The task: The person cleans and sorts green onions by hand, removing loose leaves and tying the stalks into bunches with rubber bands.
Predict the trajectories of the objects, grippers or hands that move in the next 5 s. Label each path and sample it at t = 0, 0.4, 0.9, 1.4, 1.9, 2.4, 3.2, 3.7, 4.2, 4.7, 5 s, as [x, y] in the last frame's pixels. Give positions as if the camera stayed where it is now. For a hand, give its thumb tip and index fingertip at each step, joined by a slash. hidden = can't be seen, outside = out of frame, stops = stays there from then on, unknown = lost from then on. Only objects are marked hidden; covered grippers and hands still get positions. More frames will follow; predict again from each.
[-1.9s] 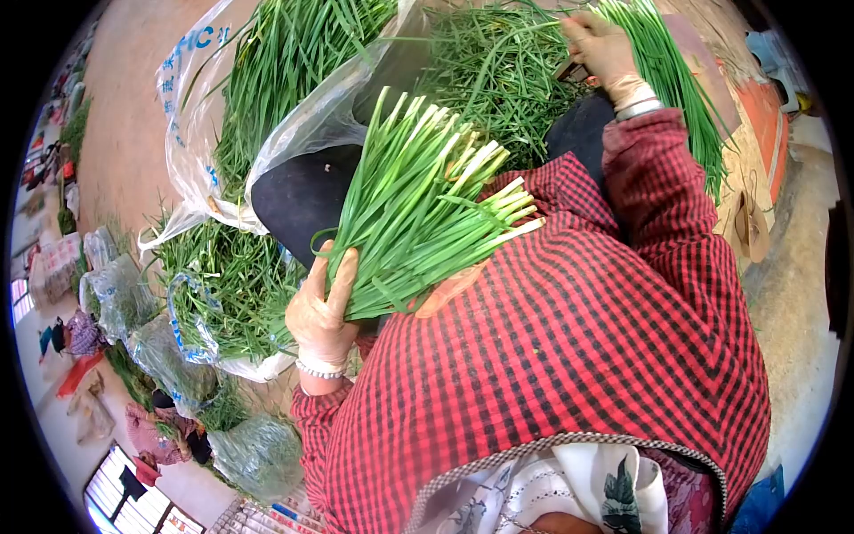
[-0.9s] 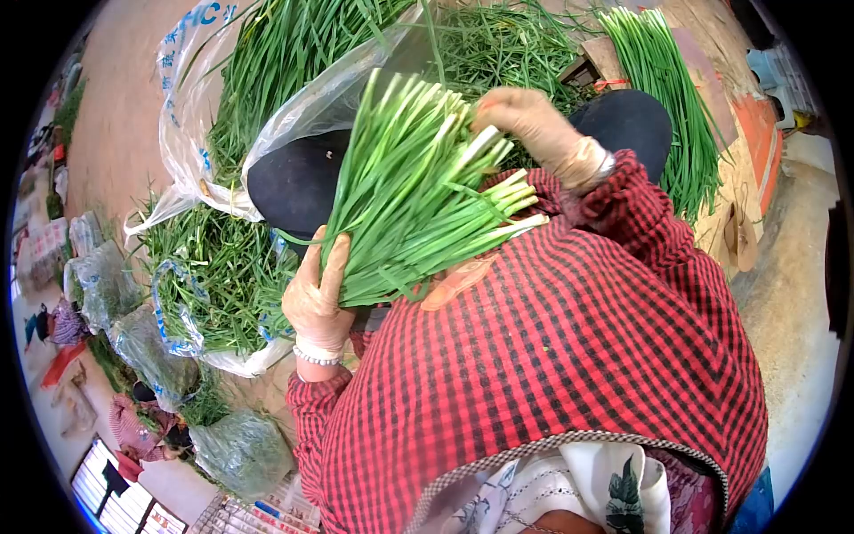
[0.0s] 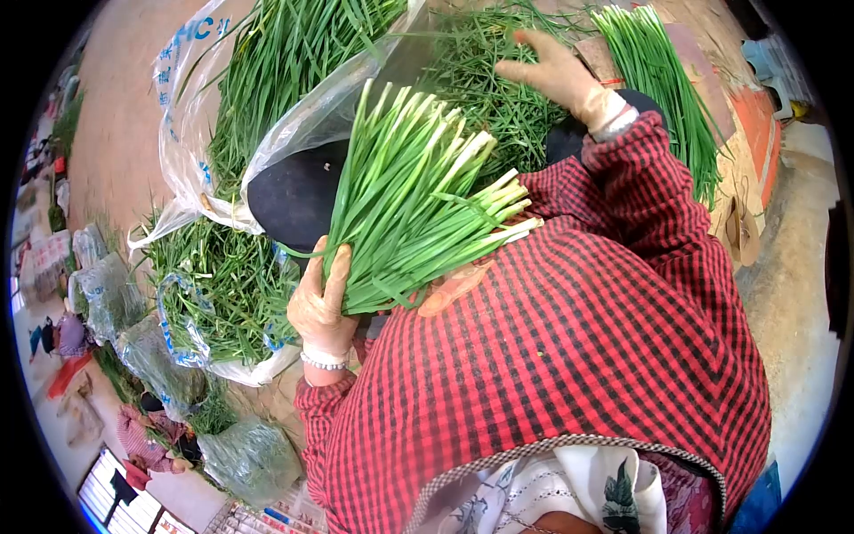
large bunch of green onions: [414, 207] [406, 213] [409, 204] [335, 163] [369, 174] [363, 174] [371, 174] [422, 200] [381, 190] [361, 189] [360, 176]
left hand: [357, 282]/[344, 244] [358, 285]/[351, 245] [356, 281]/[320, 229] [342, 277]/[338, 259] [356, 299]/[358, 269] [370, 287]/[366, 262] [382, 292]/[375, 264] [392, 320]/[390, 281] [369, 310]/[366, 282] [348, 306]/[351, 301] [355, 298]/[360, 294]
right hand: [494, 61]/[499, 52] [429, 148]/[435, 144] [508, 111]/[503, 113] [609, 45]/[605, 38] [509, 52]/[499, 51] [461, 87]/[465, 99] [471, 133]/[468, 129] [545, 208]/[536, 204] [585, 58]/[579, 43] [517, 38]/[510, 29] [470, 105]/[465, 92]

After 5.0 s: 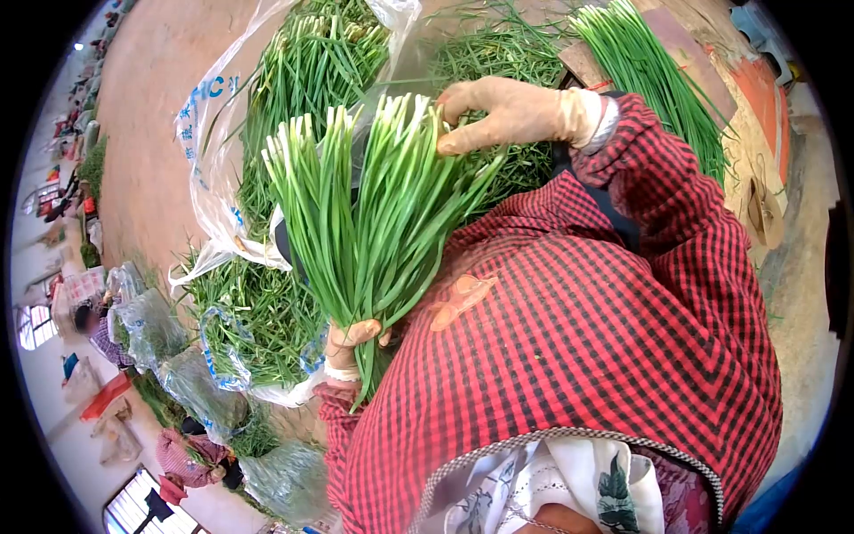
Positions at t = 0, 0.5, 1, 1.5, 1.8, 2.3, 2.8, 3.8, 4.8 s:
large bunch of green onions: [371, 214] [386, 219] [374, 212] [375, 209] [382, 205] [348, 203] [317, 122] [485, 70] [438, 161]
left hand: [375, 322]/[380, 319] [368, 327]/[384, 315] [354, 319]/[379, 317] [365, 328]/[382, 327] [367, 322]/[382, 312] [351, 320]/[363, 328] [367, 239]/[363, 216] [379, 119]/[404, 68] [356, 139]/[377, 82]
right hand: [445, 143]/[445, 129] [496, 63]/[488, 47] [504, 70]/[493, 64] [465, 107]/[452, 124] [469, 117]/[456, 118] [565, 14]/[562, 9] [464, 96]/[468, 71] [540, 128]/[499, 62] [411, 166]/[396, 87]

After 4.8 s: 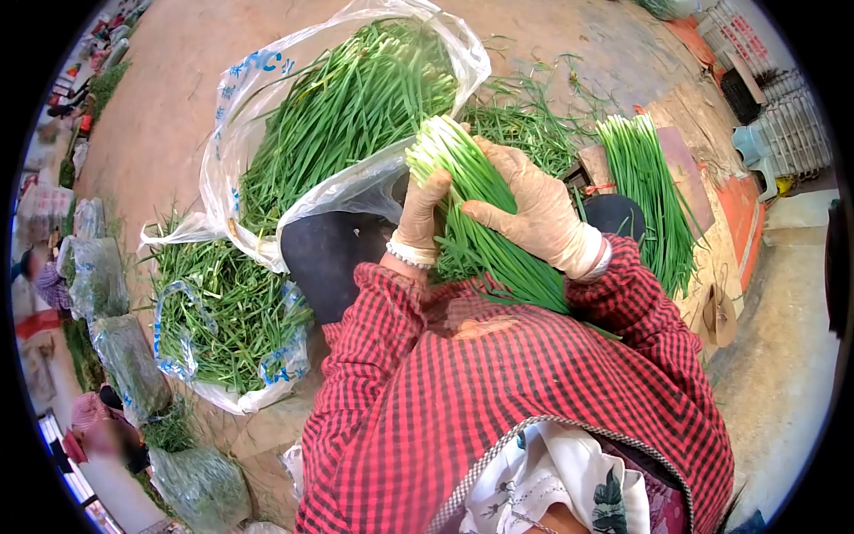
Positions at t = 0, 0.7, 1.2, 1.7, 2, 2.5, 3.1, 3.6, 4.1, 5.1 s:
large bunch of green onions: [494, 214] [490, 220] [488, 222] [486, 225] [487, 228] [486, 233] [497, 239] [505, 250] [498, 203] [449, 110]
left hand: [439, 169]/[456, 127] [442, 180]/[446, 125] [431, 191]/[457, 129] [429, 193]/[456, 136] [430, 200]/[461, 133] [435, 200]/[469, 147] [424, 172]/[444, 133] [451, 166]/[458, 136] [399, 67]/[397, 44] [416, 20]/outside
right hand: [470, 210]/[480, 139] [520, 125]/[512, 123] [501, 154]/[499, 145] [482, 113]/[479, 112] outside [418, 85]/[416, 75] [447, 156]/[431, 129] [479, 188]/[478, 179] [502, 133]/[503, 61] [464, 126]/[481, 111]

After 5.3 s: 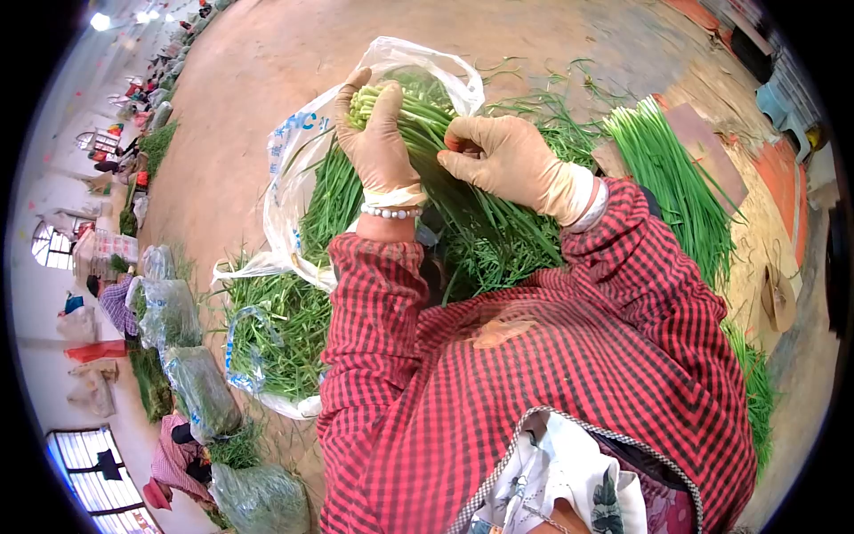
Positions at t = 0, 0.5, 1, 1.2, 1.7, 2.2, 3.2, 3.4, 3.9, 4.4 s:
large bunch of green onions: [434, 154] [440, 169] [502, 132] [567, 143] [688, 172] [770, 173] [667, 153] stops
left hand: [397, 89]/[367, 73] [404, 104]/[387, 85] [427, 42]/[440, 7] [574, 36]/outside [503, 252]/[495, 232] [522, 256]/[513, 249] [594, 159]/[582, 161] [638, 160]/[622, 151] [594, 162]/[581, 163] [641, 156]/[618, 154]
right hand: [446, 158]/[457, 148] [494, 246]/[495, 251] [460, 170]/[464, 62] [552, 84]/[544, 44] [769, 152]/[748, 121] [765, 146]/[765, 126] [655, 129]/[665, 125] [656, 127]/[660, 125] [653, 122]/[666, 110] [651, 126]/[658, 123]

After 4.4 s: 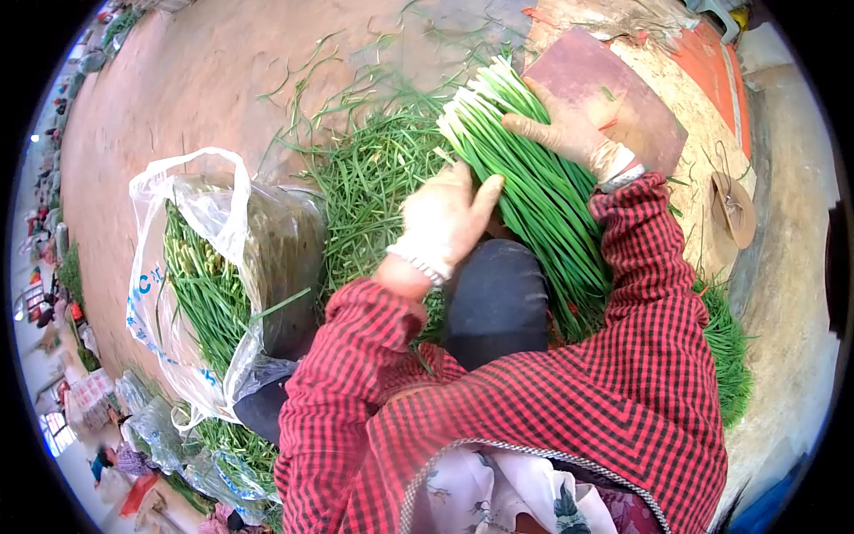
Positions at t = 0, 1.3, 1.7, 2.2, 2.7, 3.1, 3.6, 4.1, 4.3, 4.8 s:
large bunch of green onions: [531, 187] [543, 192] [557, 192] [557, 192] [557, 192] [557, 192] [520, 185] [537, 218] [539, 219] [525, 224]
red tie band: [473, 224] [473, 224] [473, 224] [473, 224] [477, 219] [454, 213] [478, 208] [521, 175] [523, 200] [521, 180]
small handful of green onions: hidden [563, 93] [729, 90] [620, 106] [652, 149] stops
left hand: [496, 180]/[463, 177] [524, 120]/[530, 80] [545, 143]/[540, 106] [445, 214]/[435, 205] [474, 226]/[469, 222] [437, 229]/[440, 217] [468, 209]/[483, 200] [509, 186]/[514, 192] [508, 201]/[513, 207] [509, 186]/[516, 192]
right hand: [505, 124]/[525, 85] [540, 94]/[544, 70] [690, 65]/[687, 47] [608, 82]/[628, 64] [586, 119]/[595, 118] [552, 103]/[556, 98] [554, 101]/[549, 99] [535, 124]/[532, 118] [544, 122]/[541, 113] [529, 129]/[530, 122]

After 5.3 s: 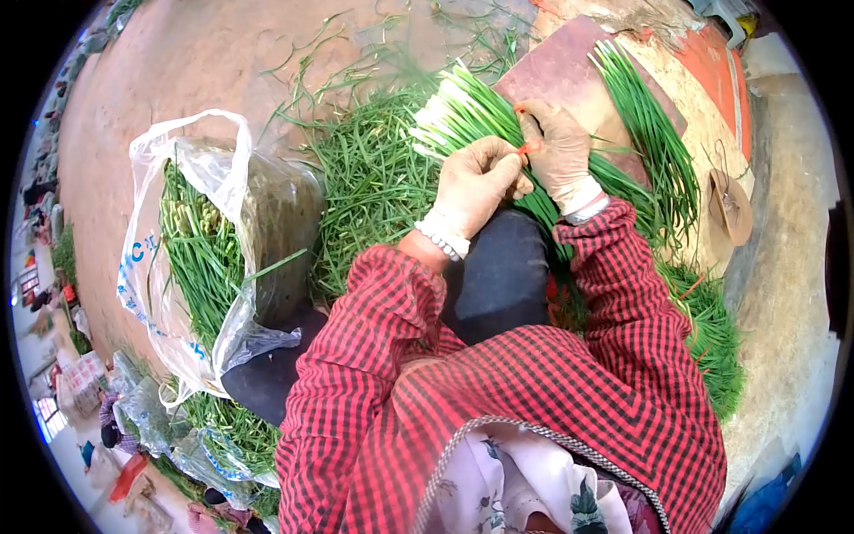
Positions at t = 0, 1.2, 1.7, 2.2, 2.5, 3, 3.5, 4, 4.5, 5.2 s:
large bunch of green onions: [518, 160] [515, 162] [492, 172] [428, 295] [560, 139] [646, 131] [615, 123] [641, 92] [566, 5] [677, 105]
red tie band: [523, 151] [524, 140] [521, 122] [490, 175] [529, 133] [526, 164] [518, 129] [522, 122] [517, 87] [529, 149]
left hand: [515, 155]/[521, 161] [521, 153]/[519, 160] [523, 134]/[520, 153] [472, 77]/[457, 78] [467, 124]/[467, 109] [518, 169]/[514, 93] [523, 178]/[504, 108] [621, 198]/[628, 79] [538, 142]/[510, 67] [529, 179]/[500, 78]
right hand: [524, 117]/[520, 104] [533, 139]/[525, 123] [533, 120]/[531, 111] [577, 78]/[567, 68] [559, 110]/[553, 111] [530, 162]/[535, 155] [573, 146]/[563, 142] [577, 184]/[575, 151] [518, 166]/[516, 164] [571, 153]/[556, 189]

